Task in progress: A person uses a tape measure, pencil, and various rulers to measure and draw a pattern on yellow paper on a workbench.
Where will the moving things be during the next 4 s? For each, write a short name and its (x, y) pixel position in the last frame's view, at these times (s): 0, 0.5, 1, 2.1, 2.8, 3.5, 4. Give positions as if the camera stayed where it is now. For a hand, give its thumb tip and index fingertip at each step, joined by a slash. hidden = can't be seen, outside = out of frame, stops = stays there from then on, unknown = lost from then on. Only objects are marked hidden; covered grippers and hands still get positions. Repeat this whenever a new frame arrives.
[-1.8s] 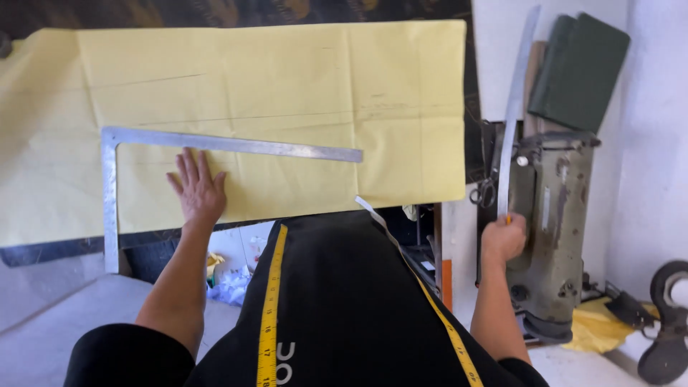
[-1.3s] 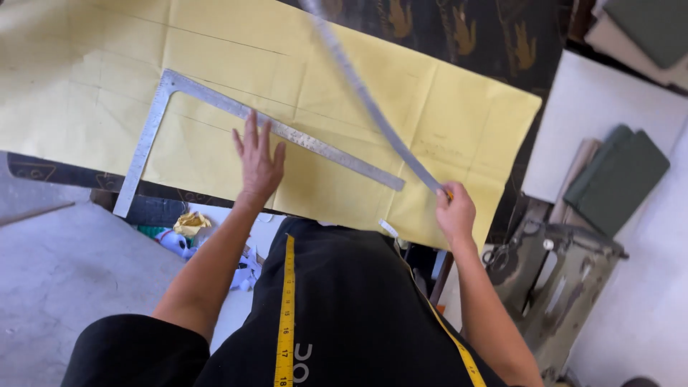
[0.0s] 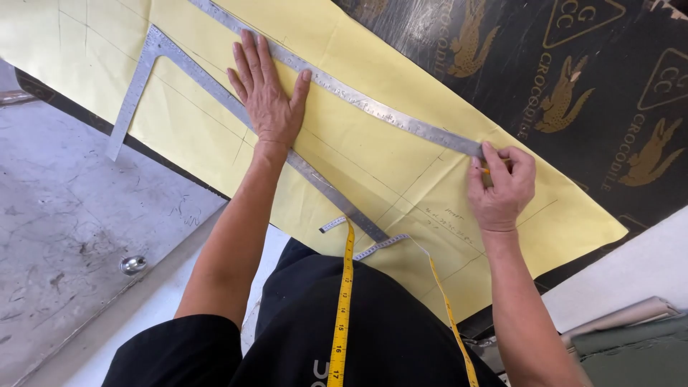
L-shaped metal square ruler: (220, 95) (220, 95) (220, 95) (220, 95) (220, 95) (227, 108) (228, 115)
curved metal ruler: (328, 84) (327, 87) (331, 94) (273, 55) (327, 69) (388, 58) (394, 43)
orange pencil: (489, 169) (488, 170) (487, 172) hidden (484, 153) (411, 228) (333, 207)
left hand: (306, 69)/(258, 34) (309, 68)/(258, 33) (328, 83)/(260, 37) (324, 84)/(253, 42) (333, 85)/(260, 38) (287, 164)/(278, 133) (246, 161)/(231, 128)
right hand: (478, 152)/(488, 141) (481, 155)/(489, 144) (478, 157)/(489, 147) (301, 64)/(301, 68) (509, 176)/(488, 155) (395, 229)/(405, 228) (318, 218)/(337, 209)

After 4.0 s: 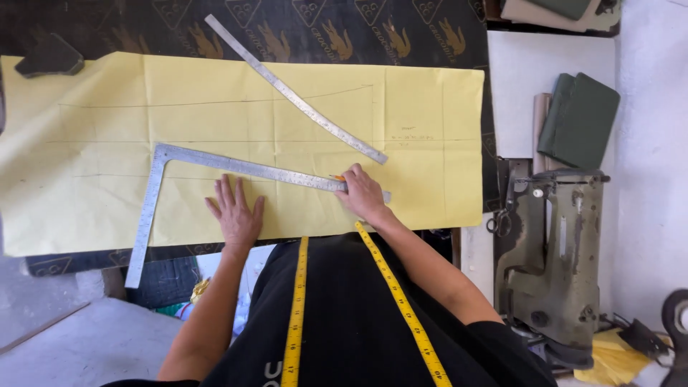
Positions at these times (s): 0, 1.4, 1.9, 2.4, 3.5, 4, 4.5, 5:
orange pencil: (339, 178) (411, 267) hidden hidden (377, 137) (376, 134) (377, 144) (376, 147)
yellow tape measure: (297, 312) (326, 337) (267, 329) (319, 305) (322, 175) (327, 167) (326, 178) (334, 193)
left hand: (262, 197)/(240, 178) (341, 248)/(341, 240) (255, 168)/(260, 167) (313, 170)/(316, 169) (365, 122)/(366, 112) (365, 118)/(363, 106) (364, 129)/(363, 107) (367, 140)/(362, 110)
right hand: (336, 194)/(342, 180) (394, 273)/(393, 266) outside (521, 218)/(519, 210) (366, 133)/(359, 145) (364, 128)/(358, 142) (366, 139)/(360, 150) (365, 142)/(360, 153)

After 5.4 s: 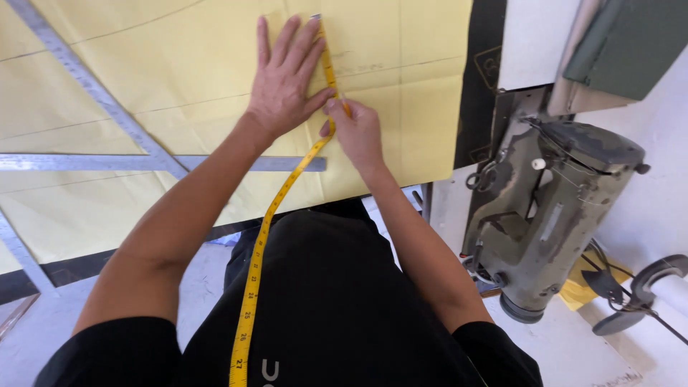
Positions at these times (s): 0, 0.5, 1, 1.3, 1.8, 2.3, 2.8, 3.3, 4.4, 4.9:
L-shaped metal square ruler: (97, 162) (97, 162) (97, 162) (97, 162) (97, 162) (97, 162) (97, 162) (90, 163) (264, 99) (268, 37)
curved metal ruler: (70, 62) (70, 62) (70, 62) (70, 62) (70, 62) (70, 62) (70, 62) (69, 63) outside hidden
orange pencil: (346, 106) (458, 82) (462, 83) (443, 16) (429, 2) (356, 77) (300, 134) (256, 179) (448, 113) (470, 12)
yellow tape measure: (269, 217) (341, 210) (354, 206) (352, 205) (363, 204) (366, 294) (400, 269) stops
left hand: (338, 91)/(322, 41) (403, 77)/(394, 21) (404, 75)/(395, 18) (403, 75)/(397, 17) (400, 76)/(394, 17) (388, 227)/(380, 215) (181, 251)/(168, 246) (200, 196)/(162, 175) (76, 228)/(31, 229) (322, 39)/(266, 31)
right hand: (332, 103)/(324, 116) (457, 92)/(458, 68) (450, 79)/(444, 66) (430, 14)/(423, 10) (412, 0)/(409, 0) (354, 142)/(344, 146) (206, 189)/(204, 168) (254, 190)/(257, 176) (432, 131)/(439, 109) (467, 34)/(467, 8)

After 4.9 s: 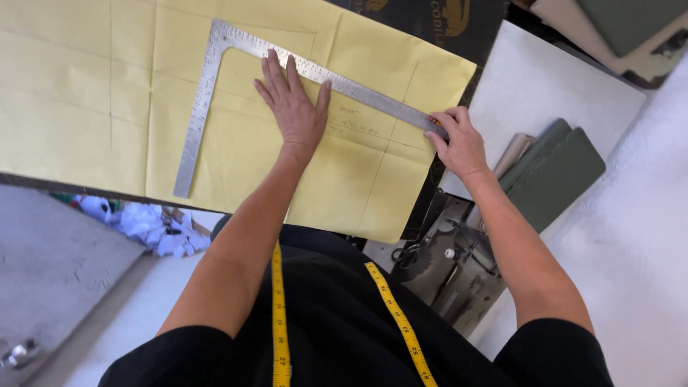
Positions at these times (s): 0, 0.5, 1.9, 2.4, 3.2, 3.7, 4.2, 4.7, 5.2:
L-shaped metal square ruler: (290, 61) (291, 61) (286, 67) (294, 66) (297, 73) (294, 78) (291, 77) (304, 79) (268, 56)
orange pencil: (434, 120) (454, 118) (391, 73) (464, 134) (465, 133) (392, 72) (322, 56) (385, 129) (442, 196)
left hand: (329, 82)/(291, 56) (345, 82)/(285, 52) (347, 84)/(289, 55) (341, 84)/(291, 56) (350, 95)/(298, 65) (345, 100)/(294, 69) (346, 103)/(294, 73) (352, 97)/(299, 68) (313, 88)/(276, 45)
right hand: (428, 134)/(433, 118) (443, 129)/(447, 114) (388, 75)/(387, 81) (450, 144)/(460, 130) (469, 113)/(459, 126) (387, 70)/(377, 69) (315, 59)/(308, 61) (450, 154)/(452, 153) (429, 203)/(434, 191)

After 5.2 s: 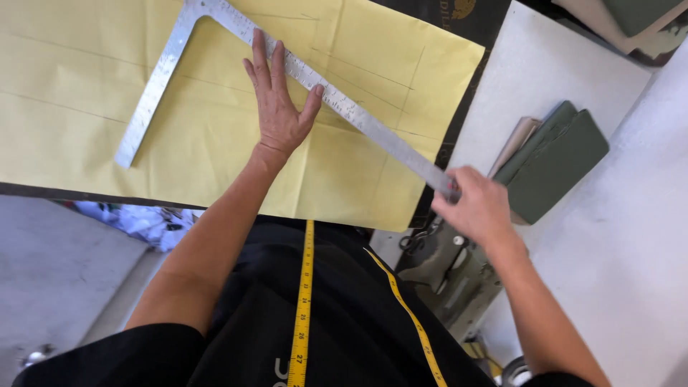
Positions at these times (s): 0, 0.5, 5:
L-shaped metal square ruler: (274, 52) (299, 51) hidden
orange pencil: (453, 186) hidden (320, 7)
left hand: (322, 83)/(283, 40) (297, 117)/(308, 61) unknown
right hand: (440, 193)/(444, 181) (281, 236)/(288, 230) (311, 4)/(303, 11)

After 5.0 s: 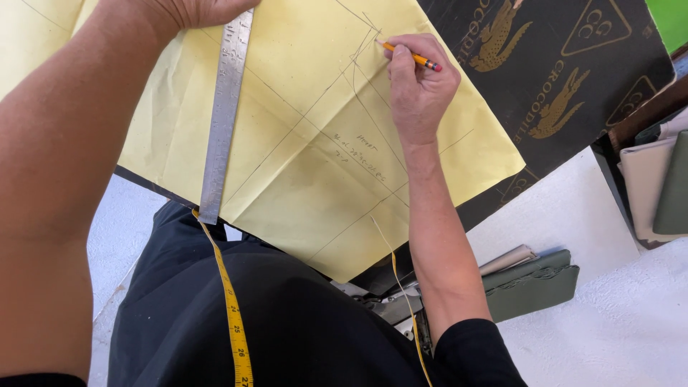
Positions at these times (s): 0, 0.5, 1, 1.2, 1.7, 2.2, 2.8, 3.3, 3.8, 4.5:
orange pencil: (410, 56) (401, 75) (393, 148) (270, 201) (235, 271) hidden hidden outside (292, 323) (293, 357)
yellow tape measure: (232, 306) (232, 306) (232, 306) (232, 306) (232, 306) outside outside outside outside outside
right hand: (401, 46)/(386, 46) (391, 79)/(375, 90) (385, 138)/(361, 137) (268, 196)/(265, 184) (221, 260)/(225, 252) (133, 292)/(119, 283) (193, 375)/(213, 347) (238, 381)/(238, 371) (280, 315)/(278, 308) (272, 348)/(271, 340)

